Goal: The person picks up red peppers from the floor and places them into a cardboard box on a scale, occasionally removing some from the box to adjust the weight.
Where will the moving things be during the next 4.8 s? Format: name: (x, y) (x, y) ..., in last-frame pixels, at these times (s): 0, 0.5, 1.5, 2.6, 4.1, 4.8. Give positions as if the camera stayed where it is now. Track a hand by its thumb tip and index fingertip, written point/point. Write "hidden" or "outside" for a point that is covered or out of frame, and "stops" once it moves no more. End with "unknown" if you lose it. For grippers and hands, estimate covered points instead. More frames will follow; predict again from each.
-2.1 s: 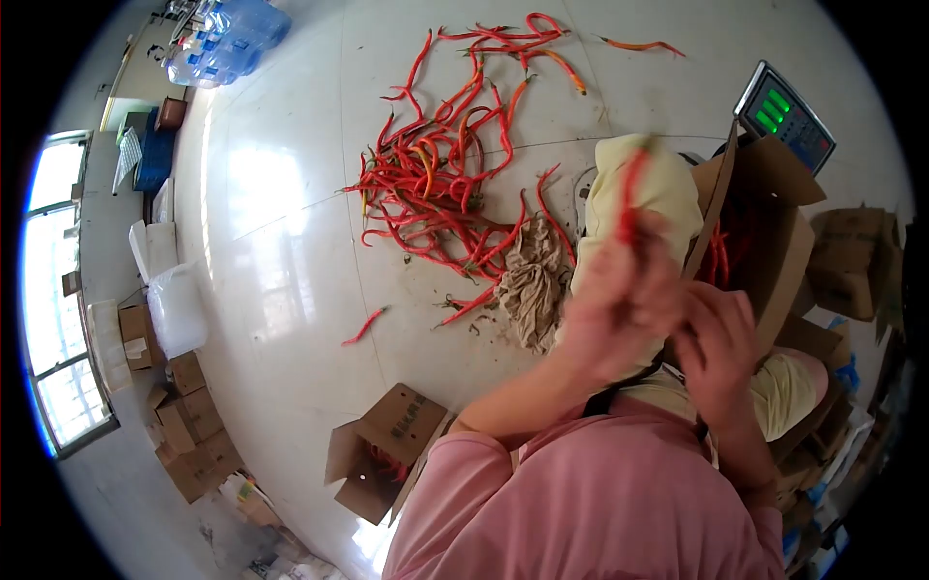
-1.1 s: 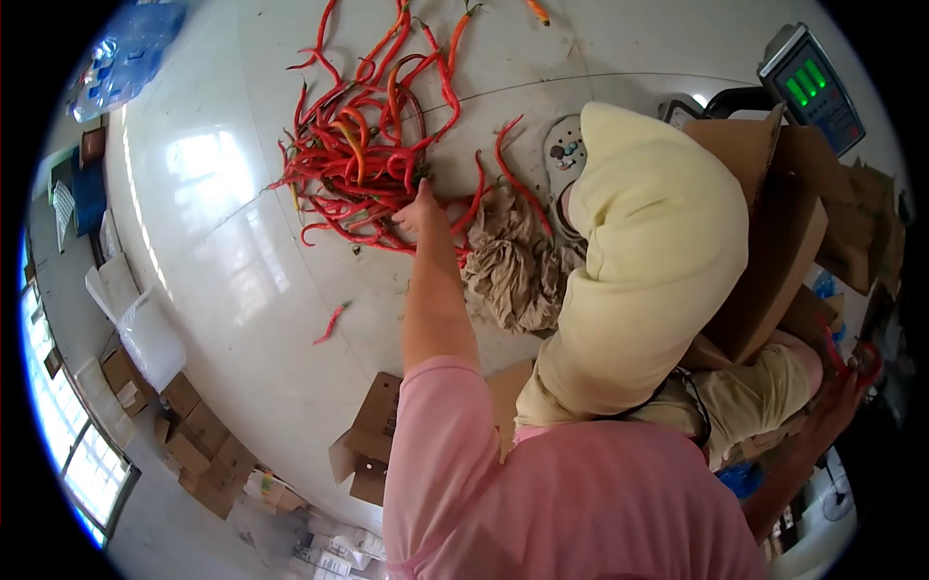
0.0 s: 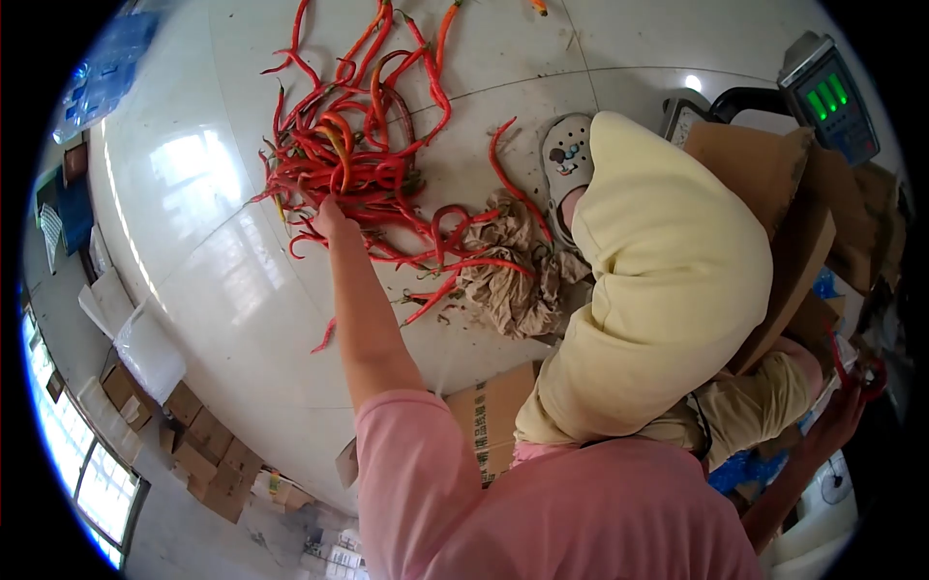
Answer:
bunch of red and orange peppers: hidden hidden (346, 290) hidden (807, 491) (810, 491)
left hand: (335, 191)/(333, 191) (370, 156)/(326, 209) (332, 272)/(338, 258) unknown
right hand: (845, 393)/(860, 377) (850, 391)/(866, 374) (744, 463)/(743, 460) (847, 484)/(868, 467) (825, 525)/(839, 512) (819, 452)/(830, 423)

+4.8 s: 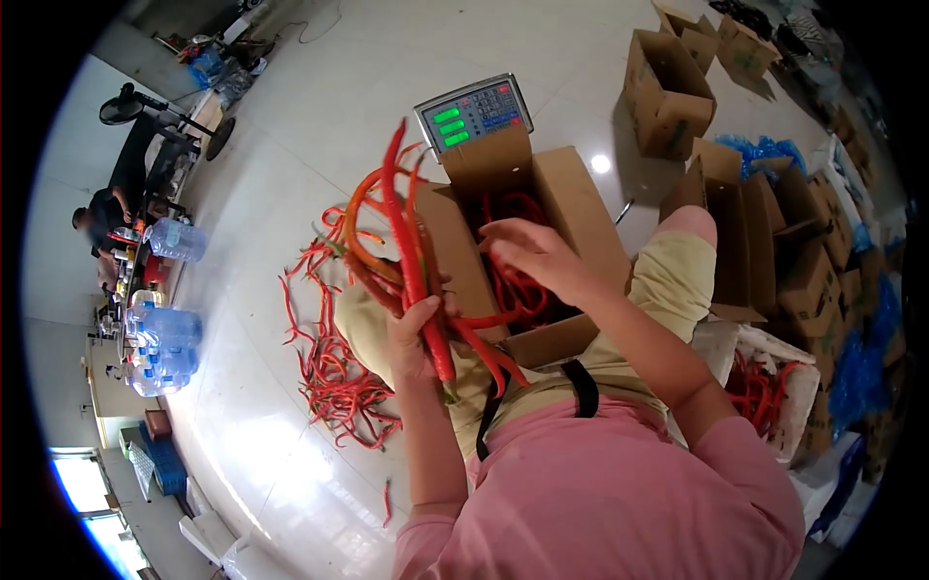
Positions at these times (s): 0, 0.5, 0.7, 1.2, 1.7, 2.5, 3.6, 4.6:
bunch of red and orange peppers: (411, 275) (402, 282) (380, 284) (394, 290) (428, 281) (427, 285) (368, 307) (363, 302)
long brownish-red pepper: (427, 254) (561, 182) (561, 207) (554, 222) hidden hidden hidden hidden
thin orange-red pepper: hidden hidden hidden (403, 224) (504, 198) (474, 267) (533, 221) (516, 233)
long thick red pepper: (405, 246) (402, 246) (379, 255) (389, 253) (450, 237) (455, 244) (361, 257) (357, 282)
curved orange pepper: (351, 225) (342, 218) (318, 229) (327, 229) (373, 211) (364, 228) (321, 262) (323, 274)
left hand: (432, 299)/(434, 271) (421, 303)/(413, 268) (402, 309)/(396, 271) (413, 316)/(404, 275) (448, 317)/(432, 263) (448, 322)/(436, 262) (370, 316)/(370, 273) (358, 304)/(361, 274)
right hand: (496, 250)/(485, 234) (563, 176)/(549, 176) (572, 203)/(557, 204) (551, 188)/(549, 181) (511, 187)/(494, 187) (496, 253)/(483, 267) (533, 232)/(530, 232) (516, 243)/(519, 228)

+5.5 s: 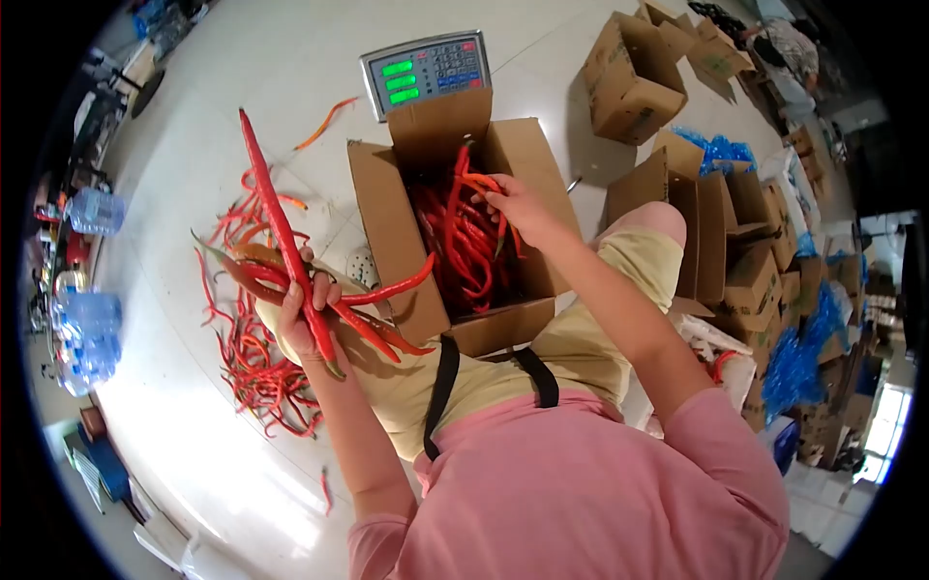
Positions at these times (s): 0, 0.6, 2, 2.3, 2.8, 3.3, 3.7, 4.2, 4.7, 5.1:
bunch of red and orange peppers: (295, 278) (294, 281) (381, 261) (386, 272) (324, 307) (414, 288) (340, 290) (395, 246) (380, 287) (427, 258)
thin orange-red pepper: (491, 188) (468, 183) hidden hidden hidden hidden hidden hidden hidden hidden
long thick red pepper: (285, 239) (282, 240) (417, 207) (507, 174) (490, 180) hidden hidden hidden hidden hidden
curved orange pepper: hidden hidden (267, 188) (283, 200) (218, 257) (547, 160) (472, 221) (472, 221) hidden hidden
red pepper with green stem: hidden hidden hidden hidden hidden hidden (435, 306) (455, 252) (523, 184) hidden
slender red pepper: hidden hidden hidden hidden hidden hidden hidden hidden (425, 290) (475, 277)
left hand: (296, 287)/(291, 247) (296, 289)/(294, 253) (420, 274)/(391, 219) (421, 271)/(404, 243) (362, 301)/(342, 268) (441, 277)/(434, 240) (358, 278)/(339, 244) (438, 251)/(421, 216) (364, 264)/(355, 238) (437, 240)/(431, 205)
right hand: (487, 195)/(476, 186) (482, 193)/(468, 188) (646, 253)/(623, 223) (507, 168)/(486, 144) (495, 172)/(487, 164) (558, 154)/(512, 129) (491, 251)/(475, 217) (482, 310)/(467, 268) (536, 217)/(529, 188) (491, 311)/(469, 284)

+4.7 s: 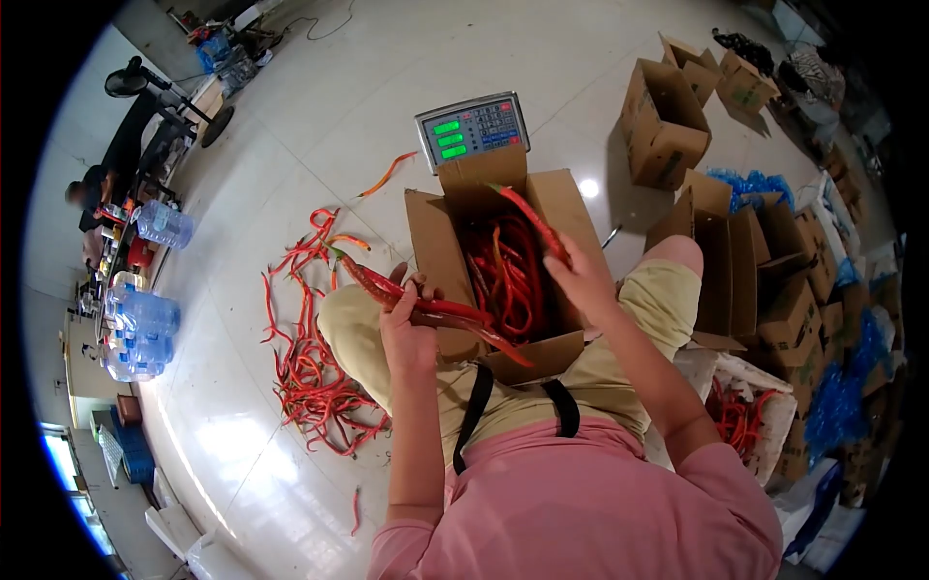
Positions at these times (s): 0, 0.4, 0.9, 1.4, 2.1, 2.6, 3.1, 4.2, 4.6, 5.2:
bunch of red and orange peppers: (421, 307) (457, 284) (465, 239) (490, 232) (478, 233) hidden hidden hidden hidden hidden
slender red pepper: (457, 312) (496, 302) (510, 248) (525, 259) (551, 247) (541, 240) hidden hidden hidden hidden
left hand: (409, 288)/(404, 268) (463, 270)/(462, 244) (474, 265)/(478, 249) (484, 260)/(480, 243) (482, 261)/(472, 246) (463, 291)/(466, 278) (315, 335)/(316, 305) (323, 354)/(321, 345) (312, 355)/(307, 354) (294, 354)/(289, 349)
right hand: (550, 255)/(547, 231) (507, 329)/(493, 309) (539, 276)/(526, 268) (535, 275)/(525, 269) (554, 255)/(546, 249) (544, 268)/(539, 254) (541, 273)/(539, 257) (507, 287)/(498, 275) (505, 298)/(497, 292) (531, 272)/(532, 269)

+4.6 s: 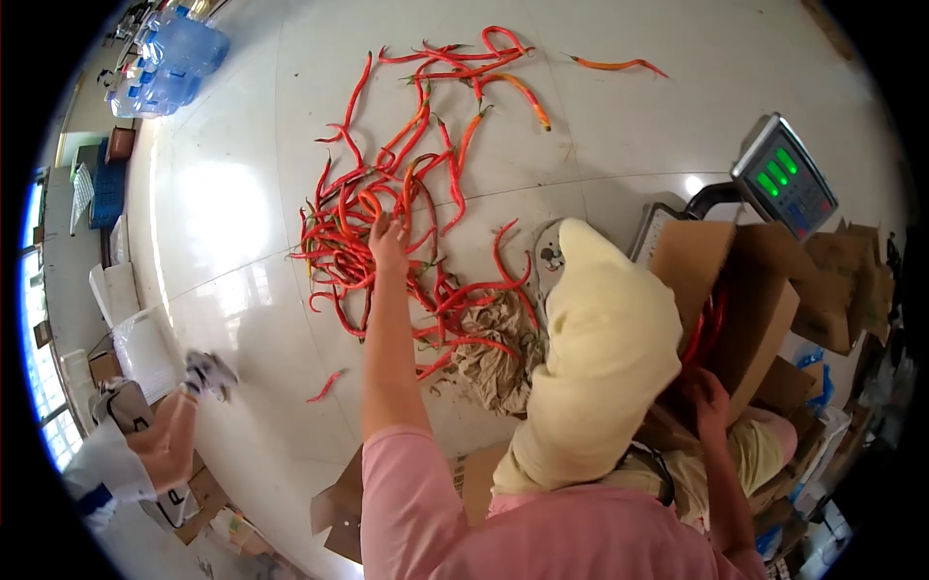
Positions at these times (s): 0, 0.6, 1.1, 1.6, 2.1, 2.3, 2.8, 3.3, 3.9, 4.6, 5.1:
bunch of long red peppers: hidden hidden (367, 133) (433, 127) (362, 193) (202, 223) hidden (757, 434) (752, 443) (730, 481) (727, 551)
long wavy red pepper: hidden hidden hidden hidden hidden hidden outside (709, 472) (756, 515) (842, 493) (774, 390)
left hand: (396, 222)/(385, 211) (358, 185)/(352, 174) (372, 139)/(364, 135) (447, 139)/(422, 127) (378, 189)/(364, 178) (219, 192)/(232, 203) unknown
right hand: (698, 387)/(694, 371) (721, 368)/(718, 358) (729, 380)/(724, 371) (736, 390)/(725, 384) (723, 394)/(724, 378) (734, 422)/(738, 405) (801, 509)/(821, 484) (752, 492)/(753, 471) (765, 555)/(772, 538) (837, 510)/(842, 498) (756, 412)/(764, 398)

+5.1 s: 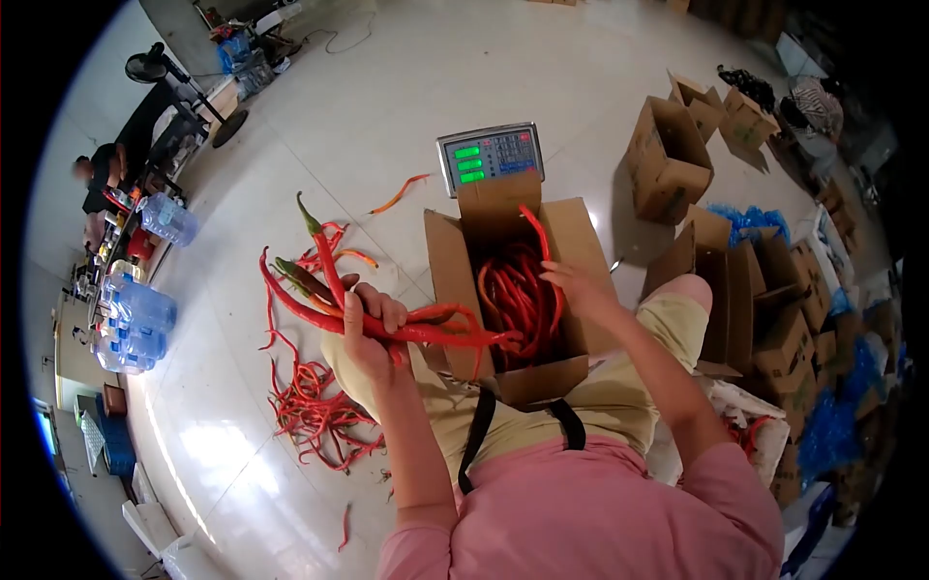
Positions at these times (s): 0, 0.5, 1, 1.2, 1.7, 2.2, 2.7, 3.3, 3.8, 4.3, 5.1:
bunch of long red peppers: (363, 316) (429, 313) (393, 315) (393, 318) (435, 296) (390, 308) (435, 306) hidden hidden hidden hidden
hooked orange-red pepper: (443, 312) (513, 332) (563, 279) (537, 276) hidden hidden hidden hidden hidden hidden hidden
long orange-red pepper: hidden hidden (459, 292) (457, 290) (518, 280) (602, 223) hidden hidden hidden hidden hidden
long red pepper with green stem: hidden hidden (414, 323) (415, 324) (455, 308) (413, 309) (451, 304) (563, 267) hidden hidden hidden
dark green-brown pepper: hidden hidden hidden hidden hidden (386, 303) (425, 293) (440, 289) (536, 265) (556, 271) hidden
hooked red pepper: hidden hidden hidden hidden hidden (350, 328) (376, 311) (393, 302) (445, 275) (456, 264) hidden
left hand: (346, 293)/(354, 276) (386, 280)/(400, 268) (333, 299)/(352, 289) (334, 300)/(356, 288) (412, 279)/(425, 269) (367, 297)/(365, 285) (440, 286)/(439, 269) (454, 282)/(459, 272) (510, 286)/(477, 251) (507, 273)/(505, 251) (338, 379)/(316, 369)
right hand: (560, 287)/(547, 272) (542, 343)/(518, 335) (566, 268)/(554, 264) (550, 254)/(545, 241) (549, 283)/(531, 271) (641, 245)/(630, 225) (528, 315)/(523, 291) (568, 282)/(560, 266) (542, 314)/(539, 299) (566, 291)/(558, 277) (530, 321)/(529, 295)

